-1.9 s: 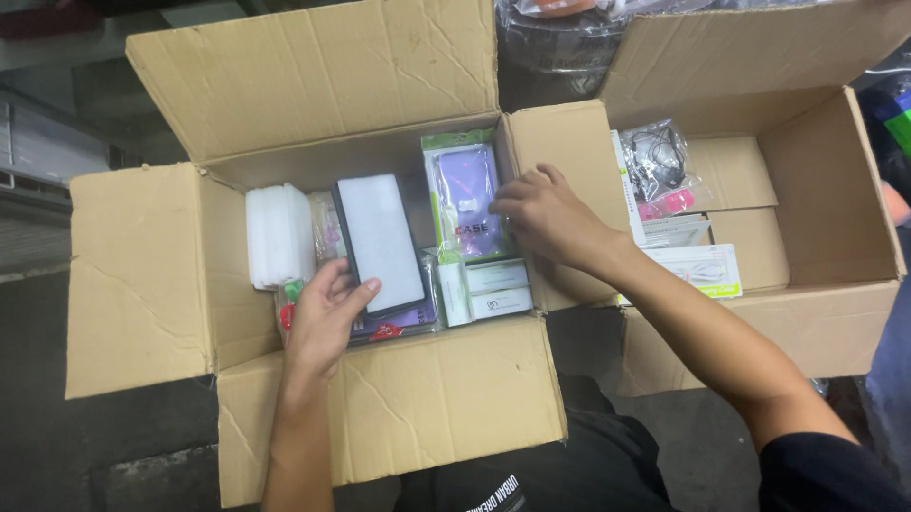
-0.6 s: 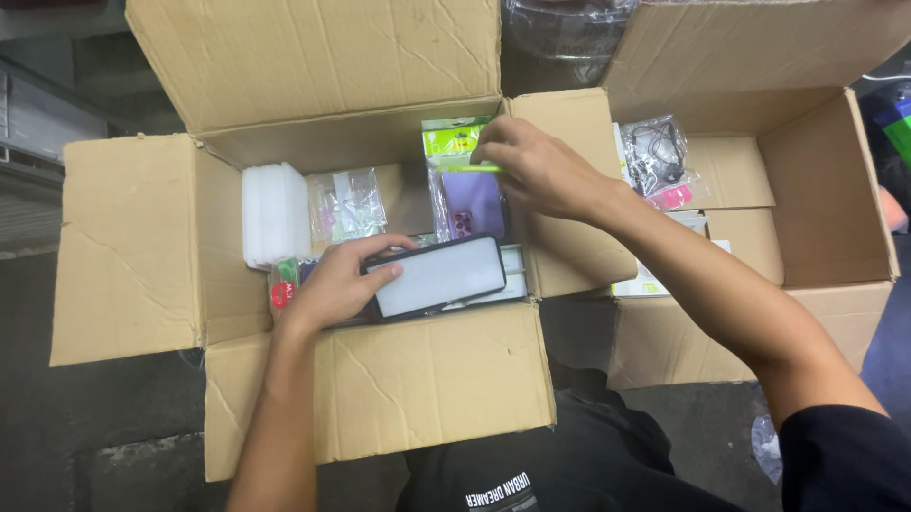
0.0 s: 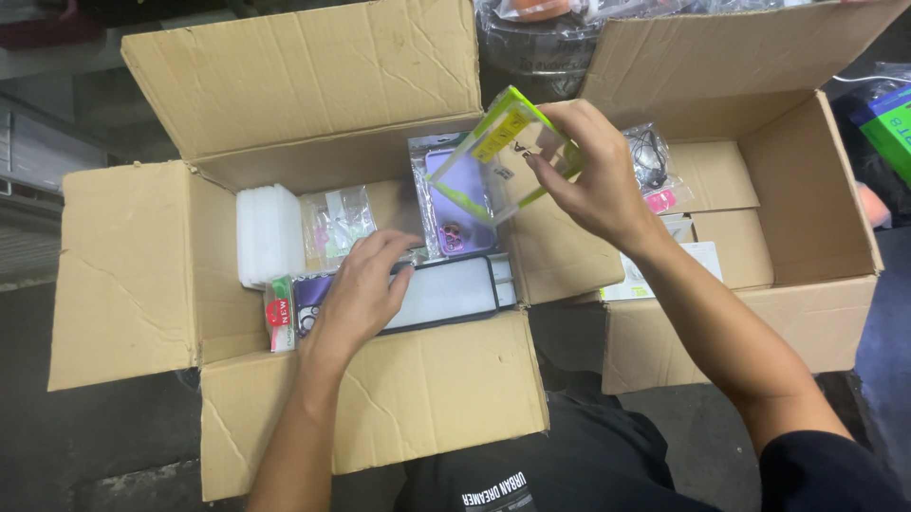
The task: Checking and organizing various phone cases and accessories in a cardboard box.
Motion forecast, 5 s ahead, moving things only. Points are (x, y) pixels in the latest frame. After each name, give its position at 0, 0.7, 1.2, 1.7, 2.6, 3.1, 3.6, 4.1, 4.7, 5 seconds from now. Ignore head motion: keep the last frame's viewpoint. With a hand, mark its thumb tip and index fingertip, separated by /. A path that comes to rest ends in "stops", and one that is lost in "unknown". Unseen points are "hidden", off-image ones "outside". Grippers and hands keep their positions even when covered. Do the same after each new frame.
black phone case with white foam insert: (434, 293) (496, 306) stops
clear and green CASE packaging bag: (501, 156) (466, 208) (478, 237) (511, 231) (569, 235) (565, 240) (566, 243) (568, 242) (572, 235) (579, 233)
left hand: (409, 272)/(415, 240) (494, 239)/(465, 196) (477, 250)/(476, 218) (500, 256)/(470, 224) (504, 269)/(495, 245) (530, 264)/(510, 244) (530, 262)/(520, 247) (517, 256)/(508, 249) (527, 250)/(519, 242) (521, 254)/(522, 246)
right hand: (533, 158)/(532, 115) (505, 255)/(481, 200) (519, 296)/(503, 198) (536, 298)/(501, 211) (545, 304)/(526, 192) (532, 301)/(506, 203) (535, 304)/(507, 209) (536, 301)/(508, 206) stops

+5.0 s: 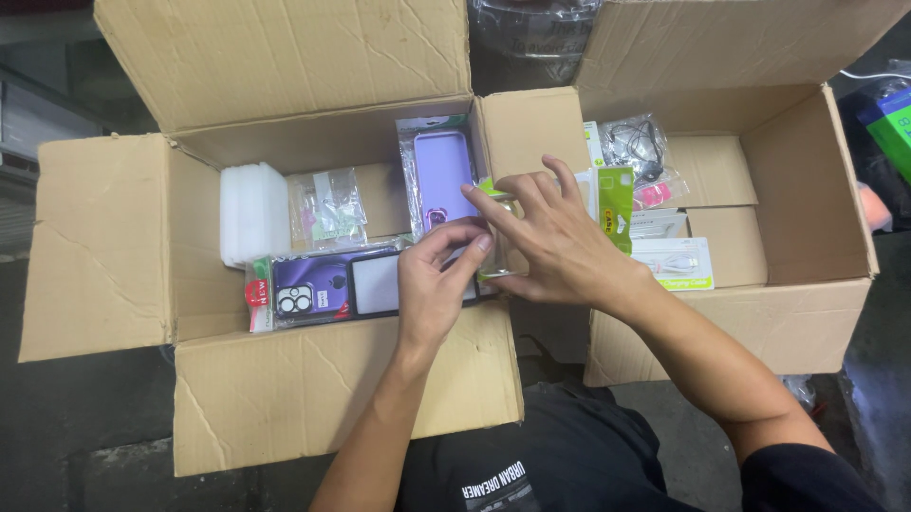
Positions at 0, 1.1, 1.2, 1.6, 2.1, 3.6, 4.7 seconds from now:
clear and green CASE packaging bag: (544, 223) (537, 224) (537, 225) (543, 219) (529, 223) (526, 214) (540, 206)
left hand: (483, 242)/(485, 234) (466, 237)/(462, 233) (462, 236)/(461, 232) (423, 228)/(430, 225) (404, 226)/(409, 224) (465, 233)/(454, 216) (459, 221)/(451, 212)
right hand: (496, 286)/(467, 186) (503, 288)/(476, 174) (500, 285)/(480, 172) (518, 278)/(510, 159) (513, 289)/(509, 163) (494, 245)/(508, 164) (517, 244)/(510, 163)

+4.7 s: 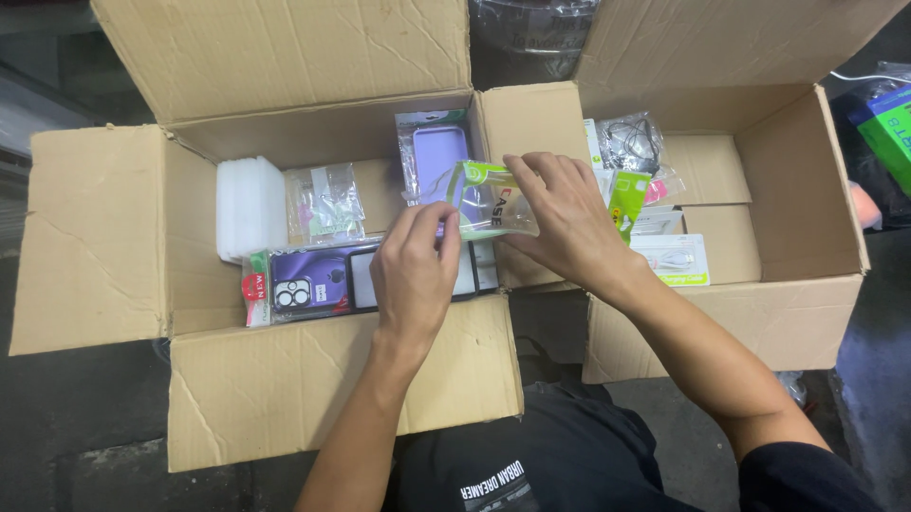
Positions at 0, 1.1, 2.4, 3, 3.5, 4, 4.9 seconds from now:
clear and green CASE packaging bag: (538, 202) (536, 209) (541, 202) (530, 211) (521, 216) (524, 215) (539, 204)
left hand: (457, 217)/(449, 208) (442, 205)/(437, 208) (462, 227)/(450, 210) (457, 247)/(455, 237) (447, 245)/(446, 235) (451, 242)/(445, 231) (395, 270)/(380, 236)
right hand: (515, 240)/(507, 159) (517, 244)/(500, 165) (514, 249)/(510, 157) (506, 266)/(500, 162) (503, 265)/(484, 180) (503, 266)/(486, 176) (525, 251)/(508, 166)

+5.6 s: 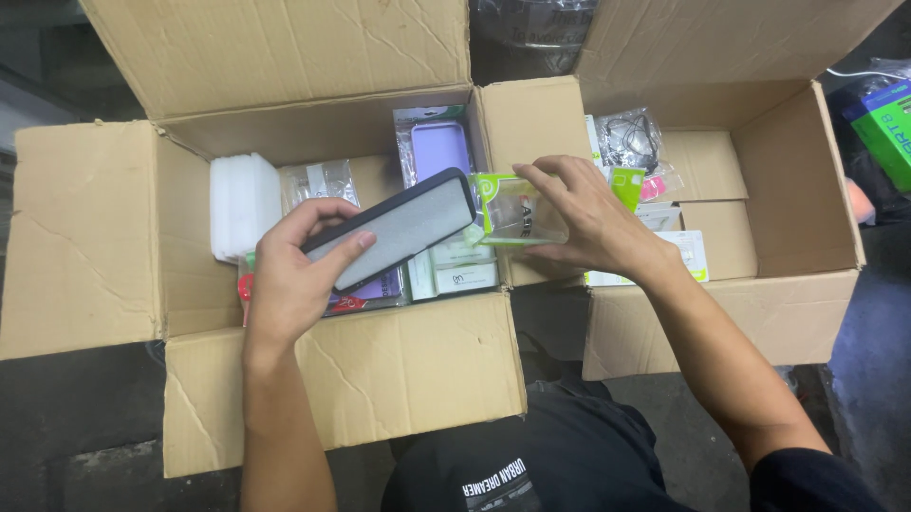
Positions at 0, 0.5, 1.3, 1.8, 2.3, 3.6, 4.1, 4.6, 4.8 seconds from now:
black phone case with white foam insert: (387, 232) (395, 253) (428, 244) (453, 198) (492, 208) (466, 233) (452, 247) (456, 252) (460, 258)
clear and green CASE packaging bag: (549, 206) (551, 215) (538, 228) (548, 214) (551, 214) (471, 240) (454, 256) (458, 262) (463, 268)
left hand: (370, 238)/(355, 214) (382, 239)/(370, 215) (425, 226)/(403, 189) (390, 235)/(365, 201) (427, 240)/(420, 212) (421, 193)/(408, 172) (417, 187)/(402, 173) (409, 190)/(409, 174) (409, 194)/(413, 175)
right hand: (531, 255)/(517, 165) (531, 258)/(511, 173) (501, 269)/(489, 183) (504, 250)/(517, 162) (500, 253)/(514, 162) (469, 208)/(490, 165) (458, 188)/(469, 178) (479, 173)/(477, 174) (479, 192)/(466, 156)

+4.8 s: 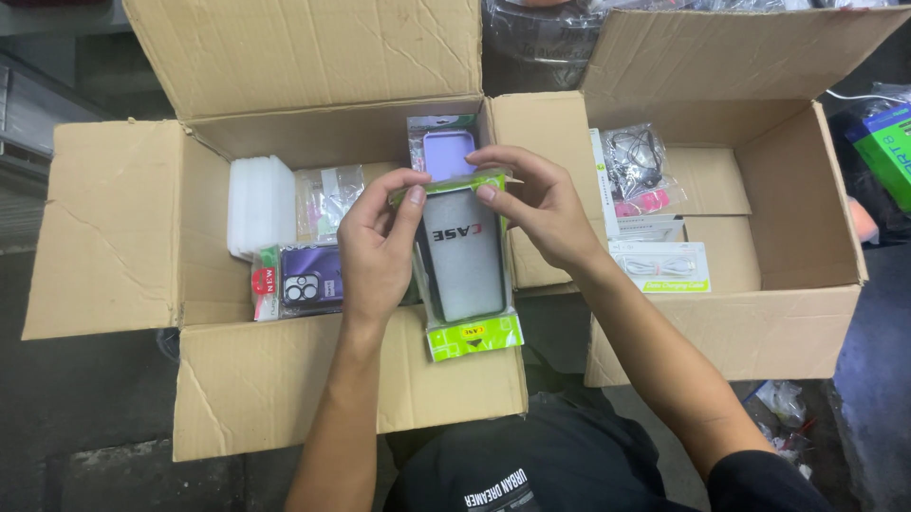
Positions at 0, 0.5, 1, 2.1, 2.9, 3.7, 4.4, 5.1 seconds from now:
black phone case with white foam insert: (464, 255) (472, 278) (470, 286) (472, 268) (475, 264) (460, 233) (311, 215) (304, 224)
clear and green CASE packaging bag: (467, 265) (476, 292) (474, 300) (473, 279) (478, 277) (459, 241) (327, 211) (318, 231)
left hand: (418, 192)/(423, 175) (419, 219)/(428, 202) (396, 240)/(420, 217) (460, 224)/(438, 174) (476, 245)/(441, 149) (470, 209)/(432, 145) (352, 181)/(359, 147) (320, 224)/(324, 172)
right hand: (484, 192)/(473, 158) (489, 201)/(477, 189) (488, 215)/(473, 208) (485, 214)/(478, 197) (491, 211)/(487, 194) (488, 191)/(485, 148) (409, 142)/(388, 158) (359, 204)/(355, 188)

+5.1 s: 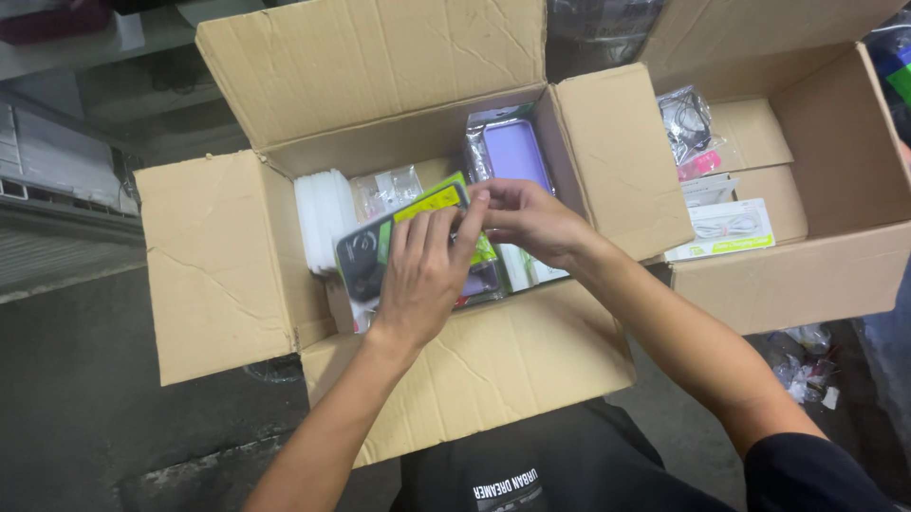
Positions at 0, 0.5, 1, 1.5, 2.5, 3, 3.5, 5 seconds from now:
black phone case with white foam insert: (403, 239) (429, 261) (430, 278) (427, 277) (433, 274) stops
clear and green CASE packaging bag: (416, 245) (429, 261) (427, 282) stops
lavender phone case: (518, 165) (518, 165) (518, 165) (518, 165) (518, 165) (518, 165) (520, 170) (493, 189)
left hand: (460, 242)/(480, 192) (426, 236)/(418, 195) (430, 256)/(431, 231) (427, 281)/(427, 236) (458, 196)/(454, 184) (490, 191)/(482, 180) (515, 199)/(498, 199) (359, 225)/(339, 219)
right hand: (477, 215)/(463, 198) (486, 230)/(475, 210) (471, 247)/(460, 197) (463, 275)/(443, 233) (523, 184)/(520, 171) (525, 200)/(517, 180) (531, 177)/(518, 163) (521, 213)/(515, 195)

